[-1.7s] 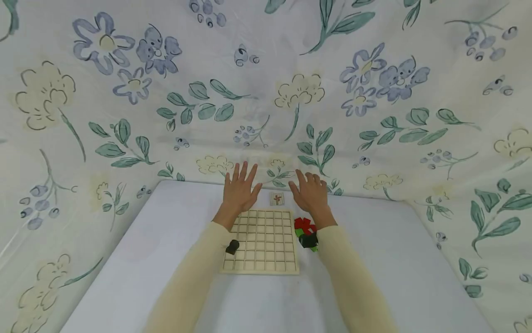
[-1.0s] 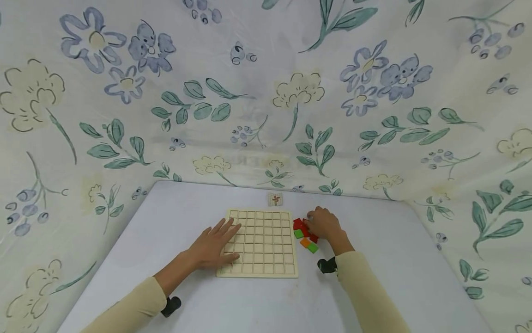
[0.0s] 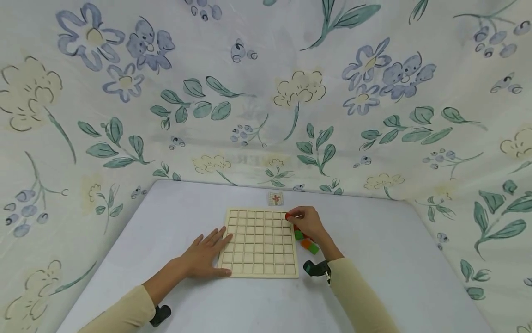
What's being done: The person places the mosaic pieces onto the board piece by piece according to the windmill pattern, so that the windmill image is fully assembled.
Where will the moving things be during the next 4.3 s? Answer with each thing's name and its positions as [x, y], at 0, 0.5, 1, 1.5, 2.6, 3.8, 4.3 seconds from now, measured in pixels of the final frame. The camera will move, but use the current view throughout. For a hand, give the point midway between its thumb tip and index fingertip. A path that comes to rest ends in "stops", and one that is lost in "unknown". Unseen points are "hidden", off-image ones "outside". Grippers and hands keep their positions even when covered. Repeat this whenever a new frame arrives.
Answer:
red quarter-circle mosaic piece: [288, 216] [265, 223] [260, 222] stops
red quarter-circle mosaic piece: hidden hidden hidden hidden [298, 220] [295, 218] [270, 223]
right hand: [282, 217] [261, 219] [255, 220] [255, 222] [291, 220] [287, 219] [266, 224]

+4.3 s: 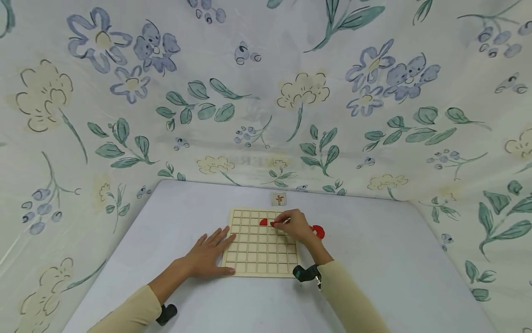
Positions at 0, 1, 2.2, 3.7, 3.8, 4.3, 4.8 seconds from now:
red quarter-circle mosaic piece: [274, 224] [264, 231] stops
red quarter-circle mosaic piece: hidden [302, 233] [302, 233] [303, 233] [303, 232] [301, 228] [288, 229]
right hand: [269, 224] [259, 230] [257, 231] [295, 234] [295, 235] [295, 231] [282, 227]

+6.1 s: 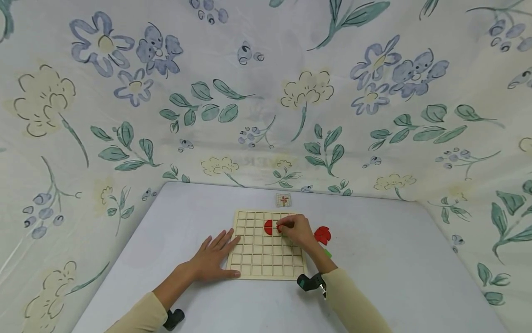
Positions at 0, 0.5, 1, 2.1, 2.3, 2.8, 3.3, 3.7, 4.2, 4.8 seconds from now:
red quarter-circle mosaic piece: hidden hidden hidden hidden hidden hidden [319, 234] [317, 236] [319, 236] [305, 222]
right hand: [273, 226] [273, 220] [273, 225] [271, 231] [274, 226] [288, 230] [308, 236] [310, 238] [312, 240] [301, 225]

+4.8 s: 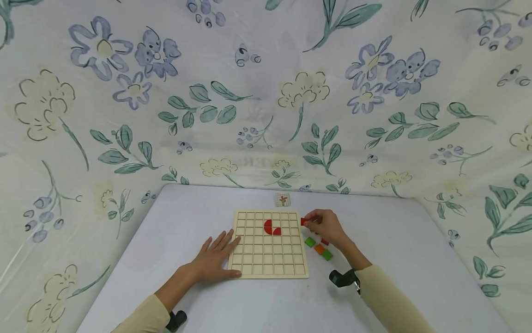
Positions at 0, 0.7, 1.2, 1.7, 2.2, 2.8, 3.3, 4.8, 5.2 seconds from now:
red quarter-circle mosaic piece: [304, 221] [286, 231] stops
red quarter-circle mosaic piece: hidden hidden hidden hidden hidden [321, 229] [324, 229] [299, 230] [281, 234]
right hand: [300, 224] [281, 231] [282, 230] [291, 231] [309, 226] [311, 232] [317, 233] [291, 232] [276, 233]

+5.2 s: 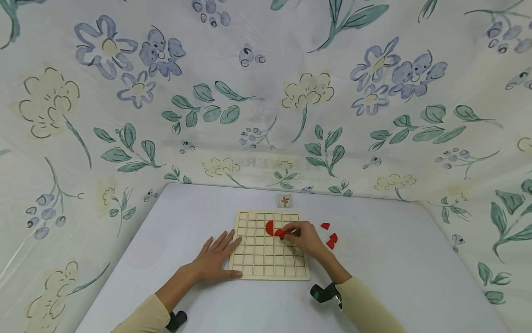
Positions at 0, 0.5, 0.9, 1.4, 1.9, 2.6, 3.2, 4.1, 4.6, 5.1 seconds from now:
red quarter-circle mosaic piece: [283, 235] [271, 238] stops
red quarter-circle mosaic piece: [326, 226] [326, 226] [326, 226] [326, 226] [326, 226] [325, 227] [324, 227] [317, 226] [291, 223] [273, 222]
right hand: [278, 234] [267, 235] [264, 239] [262, 240] [263, 238] [293, 231] [317, 229] [309, 227] [284, 221] [266, 222]

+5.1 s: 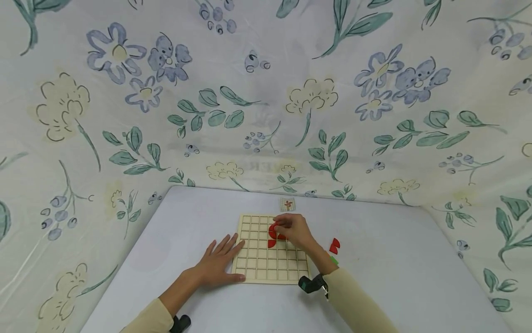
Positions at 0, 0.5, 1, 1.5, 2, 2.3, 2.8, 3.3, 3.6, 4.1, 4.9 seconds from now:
red quarter-circle mosaic piece: [277, 225] [262, 234] [261, 239] [263, 240] stops
right hand: [269, 225] [254, 236] [252, 240] [254, 243] [255, 245] [256, 245] [266, 243] [294, 242] [306, 240] [327, 241] [322, 238]

